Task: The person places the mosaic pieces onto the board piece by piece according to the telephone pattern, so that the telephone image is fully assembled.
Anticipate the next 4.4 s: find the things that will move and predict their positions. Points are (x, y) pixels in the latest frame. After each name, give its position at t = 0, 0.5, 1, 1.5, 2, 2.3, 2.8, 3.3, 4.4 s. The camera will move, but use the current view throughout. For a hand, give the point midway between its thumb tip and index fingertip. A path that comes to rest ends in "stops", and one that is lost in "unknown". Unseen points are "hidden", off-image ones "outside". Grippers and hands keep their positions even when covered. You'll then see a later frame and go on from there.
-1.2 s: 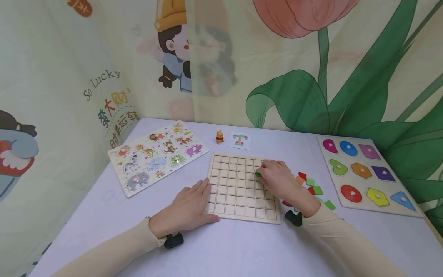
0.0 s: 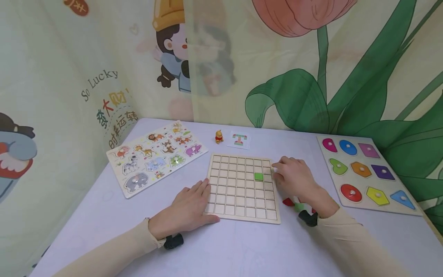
red quarter-circle tile: (302, 175) (302, 175) (301, 174) (301, 174) (297, 170) (285, 168) (264, 166) (258, 168) (257, 171)
right hand: (273, 172) (297, 174) (301, 177) (301, 178) (296, 174) (284, 173) (263, 171) (258, 172) (257, 172)

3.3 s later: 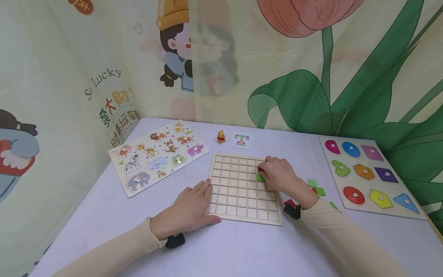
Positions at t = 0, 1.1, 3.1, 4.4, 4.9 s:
right hand: (260, 172) (259, 172) (261, 171) (307, 183) (310, 186)

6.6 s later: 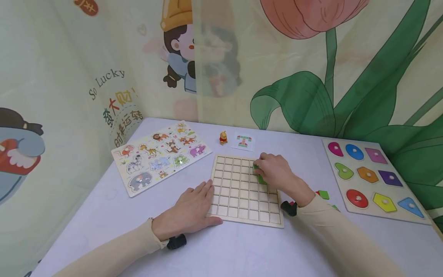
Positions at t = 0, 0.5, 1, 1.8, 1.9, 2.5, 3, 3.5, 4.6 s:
green square tile: (323, 195) (323, 195) (323, 195) hidden hidden hidden (324, 193) (324, 193) (273, 168)
right hand: (254, 171) (252, 173) (252, 174) (276, 172) (283, 173) (312, 191) (323, 198) (323, 198) (273, 173)

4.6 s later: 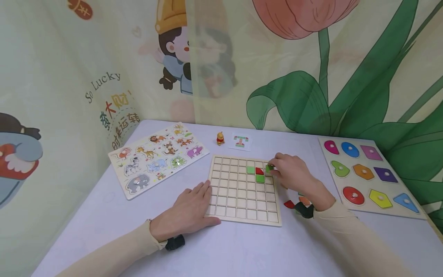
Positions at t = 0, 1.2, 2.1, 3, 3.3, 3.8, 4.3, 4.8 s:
green square tile: (269, 168) (241, 167) stops
right hand: (270, 172) (242, 172) (255, 169) (297, 182) (302, 188) (302, 195) stops

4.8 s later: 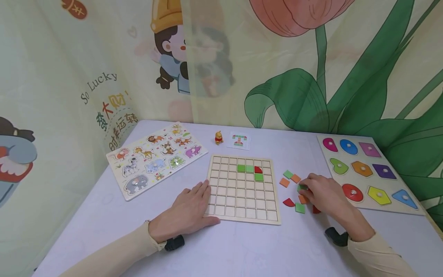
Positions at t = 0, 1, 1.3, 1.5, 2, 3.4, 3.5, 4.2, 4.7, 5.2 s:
light green square tile: (302, 187) (257, 170) (244, 166) (238, 163) (232, 165) stops
right hand: (300, 192) (256, 174) (244, 171) (238, 170) (232, 170) (247, 166) (253, 166) (298, 180) (309, 194) (309, 195)

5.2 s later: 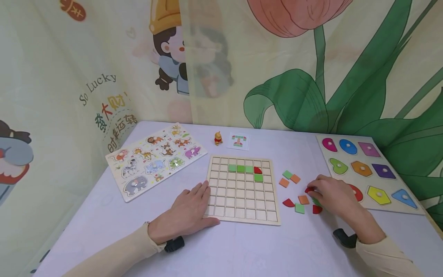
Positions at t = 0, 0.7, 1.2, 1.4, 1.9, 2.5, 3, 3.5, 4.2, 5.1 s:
red quarter-circle tile: (309, 189) (288, 177) (253, 167) (241, 166) (225, 165) stops
right hand: (308, 195) (287, 182) (254, 172) (243, 170) (227, 169) (224, 170) (225, 169) (249, 161) (288, 173) (286, 176)

